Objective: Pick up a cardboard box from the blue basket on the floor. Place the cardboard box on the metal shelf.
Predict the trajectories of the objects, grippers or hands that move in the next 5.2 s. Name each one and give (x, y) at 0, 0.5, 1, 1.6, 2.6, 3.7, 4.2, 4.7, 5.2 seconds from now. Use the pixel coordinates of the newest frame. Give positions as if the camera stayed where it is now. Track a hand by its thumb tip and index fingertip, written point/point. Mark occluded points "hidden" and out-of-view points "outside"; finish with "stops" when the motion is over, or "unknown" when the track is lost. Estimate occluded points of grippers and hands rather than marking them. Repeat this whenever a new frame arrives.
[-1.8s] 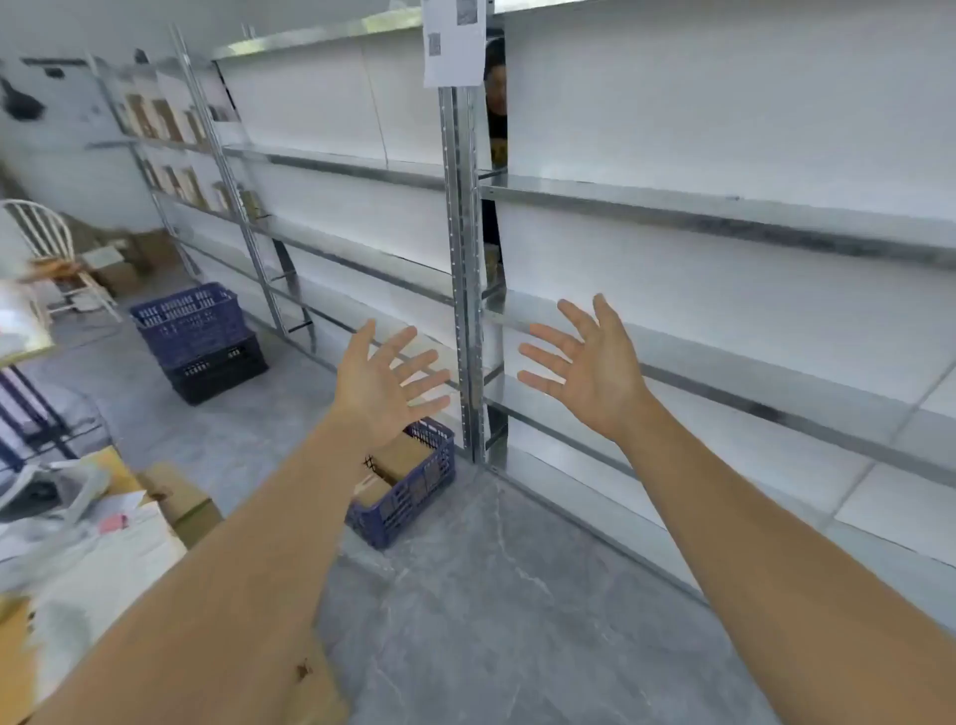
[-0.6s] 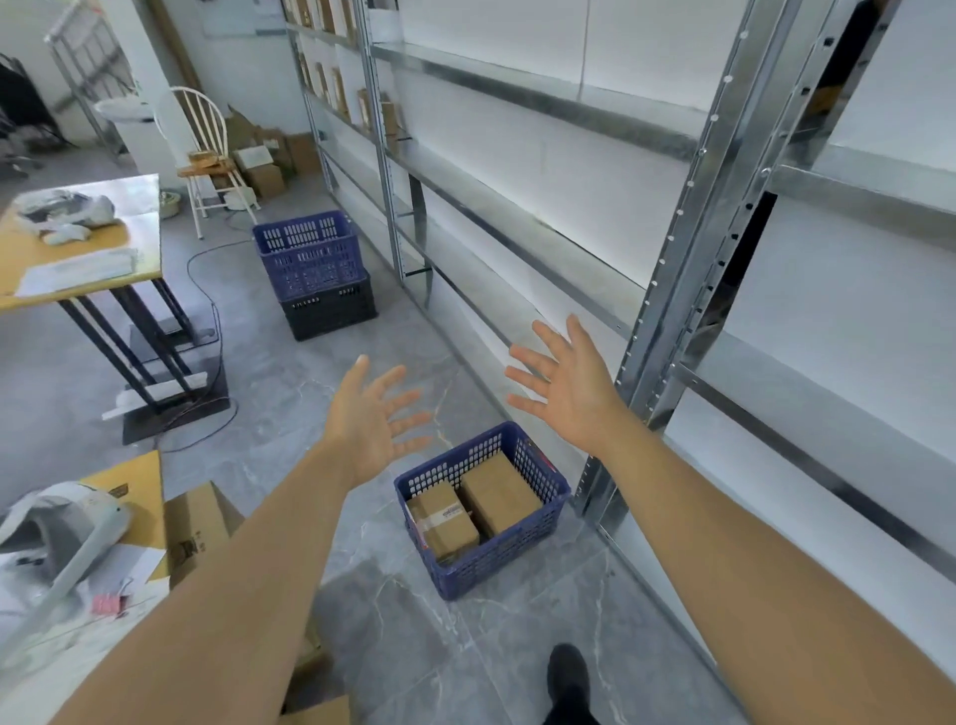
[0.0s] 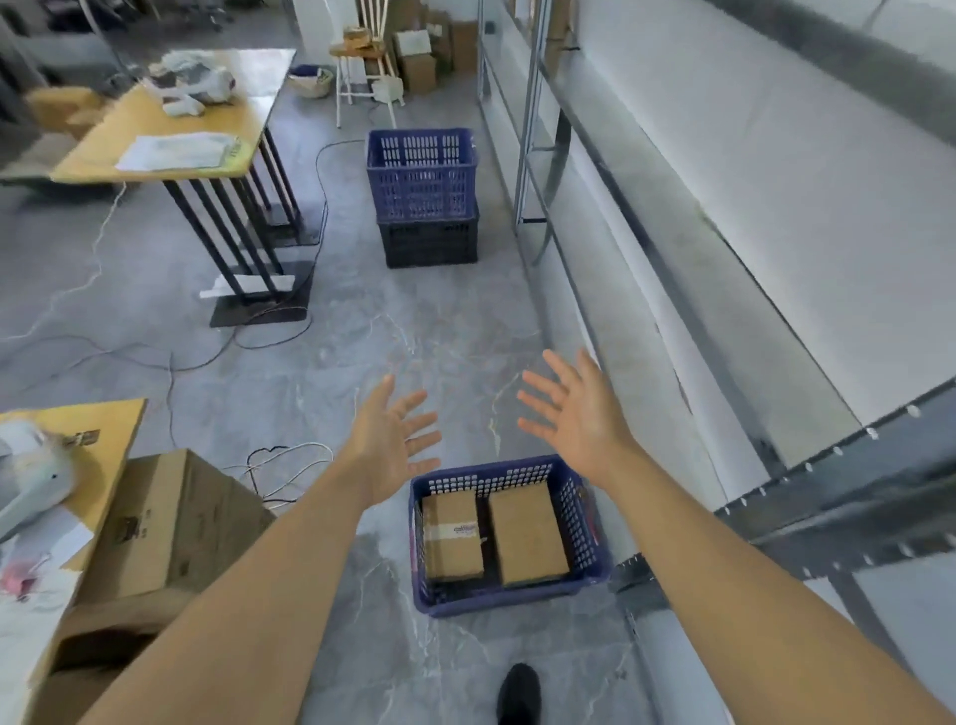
small cardboard box with white printed tape: (451, 535) (451, 535) (451, 535) (451, 535) (460, 534) (481, 418) (449, 388) (498, 351) (557, 355)
left hand: (393, 379)/(429, 394) (396, 381)/(419, 396) (416, 471)/(420, 483) (432, 513)/(428, 524) (444, 520)/(429, 533) (417, 434)/(427, 414) (391, 410)/(397, 386) (459, 371)/(444, 322) (503, 388)/(488, 326)
right hand: (574, 349)/(544, 354) (516, 357)/(497, 365) (492, 457)/(482, 465) (479, 500)/(477, 508) (485, 510)/(482, 526) (519, 433)/(538, 398) (511, 415)/(516, 354) (561, 351)/(544, 326) (586, 390)/(586, 363)

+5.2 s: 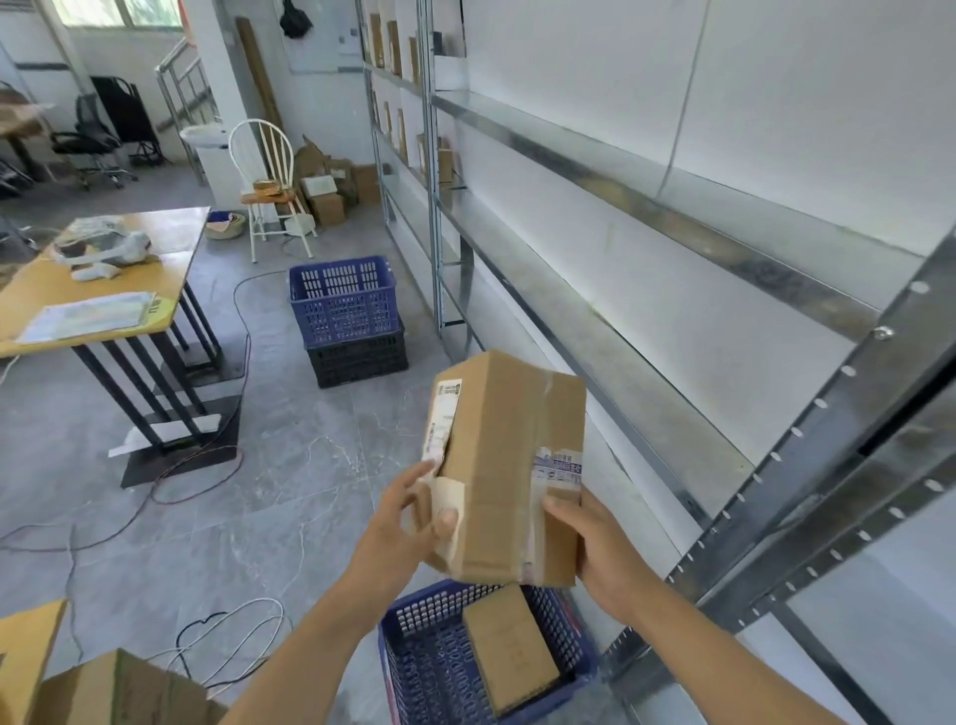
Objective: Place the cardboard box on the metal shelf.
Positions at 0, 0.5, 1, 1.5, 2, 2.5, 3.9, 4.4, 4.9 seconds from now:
small cardboard box with white printed tape: (502, 471) (481, 492) (489, 506) (474, 515) (452, 466) (478, 477) (554, 444) (624, 464) (801, 609)
left hand: (462, 513)/(440, 459) (458, 582)/(412, 484) (455, 597)/(416, 498) (388, 584)/(401, 507) (368, 477)/(352, 430) (387, 479)/(376, 430) (509, 491)/(476, 414) (575, 499)/(542, 420) (711, 622)/(705, 500)
right hand: (532, 499)/(526, 472) (555, 503)/(552, 456) (553, 467)/(567, 422) (534, 465)/(542, 436) (534, 465)/(523, 438) (557, 459)/(564, 434) (608, 504)/(613, 442) (679, 536)/(680, 474) outside/(910, 676)

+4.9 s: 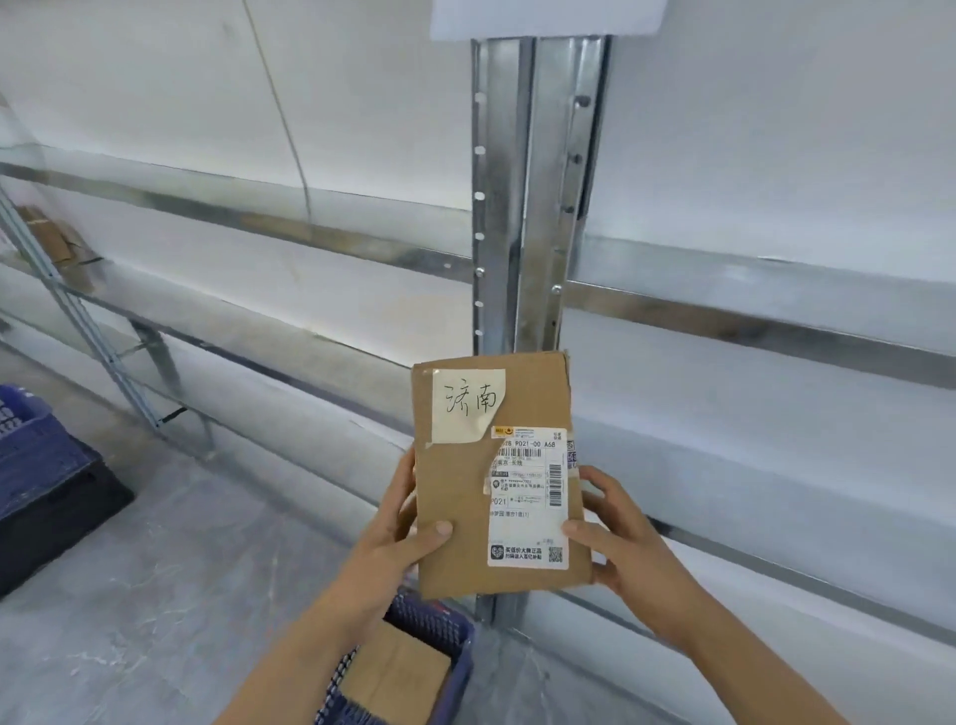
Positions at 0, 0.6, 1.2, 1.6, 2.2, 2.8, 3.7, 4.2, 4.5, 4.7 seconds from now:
small cardboard box with white printed tape: (499, 474) outside hidden hidden hidden hidden hidden hidden hidden hidden
left hand: (458, 523)/(423, 442) outside/(906, 538) unknown
right hand: (562, 520)/(563, 470) outside unknown

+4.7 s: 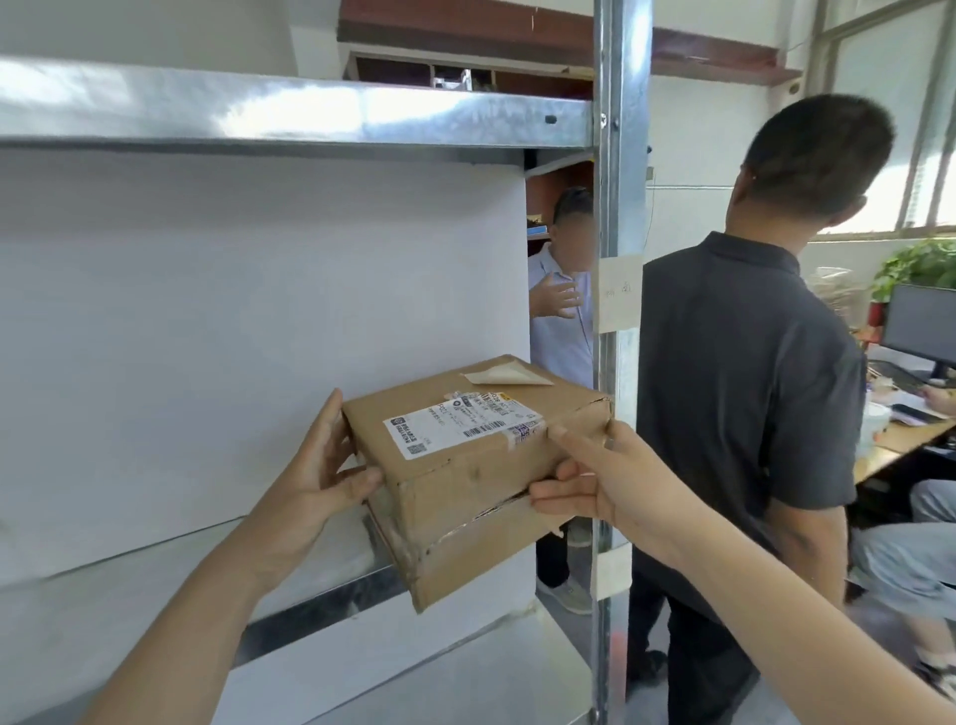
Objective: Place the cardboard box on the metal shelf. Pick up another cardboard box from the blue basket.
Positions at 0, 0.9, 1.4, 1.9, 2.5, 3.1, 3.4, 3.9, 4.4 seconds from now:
small cardboard box with white printed tape: (475, 471) (500, 438) (518, 433) (537, 434) hidden hidden hidden hidden hidden
left hand: (382, 474)/(346, 382) (406, 445)/(423, 388) (420, 440)/(435, 392) (223, 476)/(259, 446) unknown
right hand: (544, 431)/(565, 422) (525, 447)/(564, 391) (547, 450)/(574, 395) (475, 402)/(445, 367) outside unknown

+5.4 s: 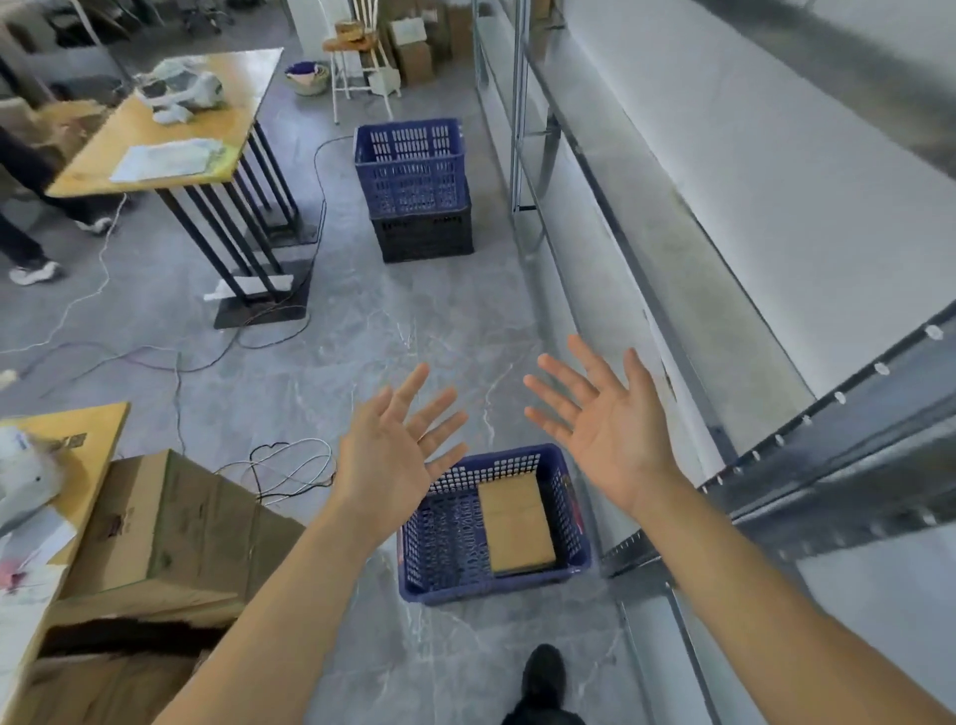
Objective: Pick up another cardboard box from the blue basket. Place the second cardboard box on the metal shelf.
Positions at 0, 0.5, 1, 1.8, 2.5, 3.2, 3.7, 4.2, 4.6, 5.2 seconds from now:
larger cardboard box with red print, marked 7786: (515, 522) (515, 522) (515, 522) (513, 517) (510, 480) (458, 406) (360, 369) (347, 381) (353, 408) (335, 421)
left hand: (393, 389)/(426, 371) (435, 376)/(460, 371) (465, 472)/(469, 474) (485, 505)/(496, 510) (463, 484)/(480, 475) (403, 416)/(391, 396) (320, 398)/(315, 344) (279, 382)/(304, 343) (256, 421)/(304, 377) (265, 465)/(262, 375)
right hand: (621, 351)/(571, 344) (591, 357)/(558, 357) (556, 462)/(542, 467) (541, 490)/(545, 505) (540, 454)/(524, 459) (511, 421)/(523, 377) (434, 388)/(433, 359) (391, 396)/(416, 364) (440, 428)/(476, 366) (460, 426)/(457, 402)

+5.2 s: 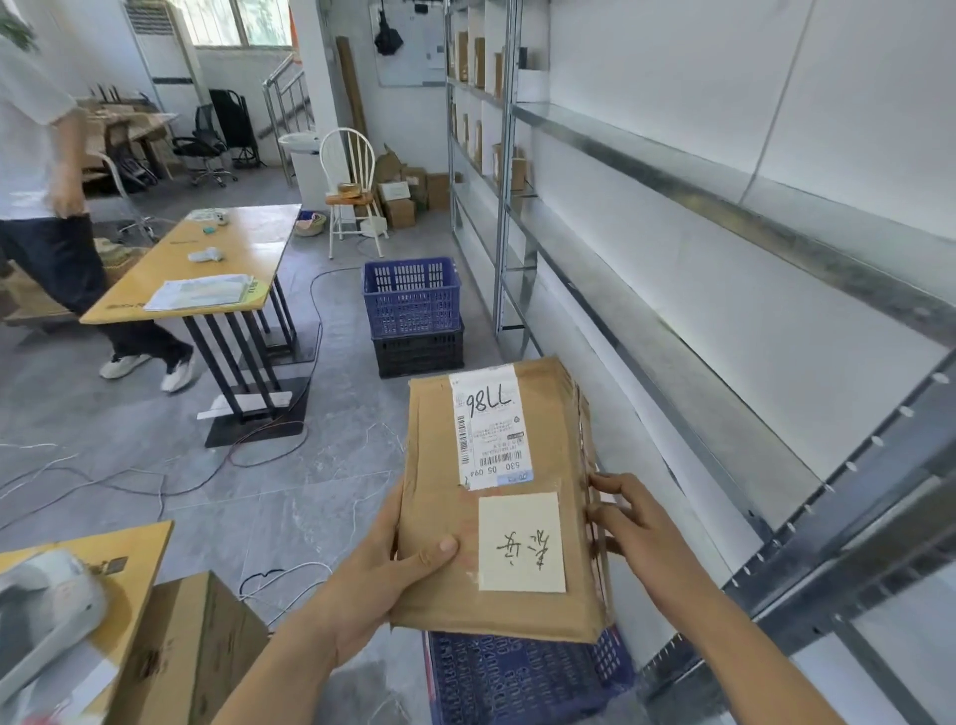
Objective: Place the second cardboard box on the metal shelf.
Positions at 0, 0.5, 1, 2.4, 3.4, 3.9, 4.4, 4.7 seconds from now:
larger cardboard box with red print, marked 7786: (497, 501) (511, 520) (507, 489) (516, 431) (706, 492) (764, 544) outside hidden
left hand: (457, 539)/(426, 467) (456, 564)/(440, 472) (426, 494)/(406, 449) (446, 435)/(435, 394) (637, 531)/(619, 464) (684, 571)/(676, 498) outside outside
right hand: (587, 502)/(579, 482) (609, 448)/(630, 398) (601, 469)/(611, 458) (607, 483)/(610, 478) (786, 534)/(802, 482) (852, 602)/(875, 576) outside unknown

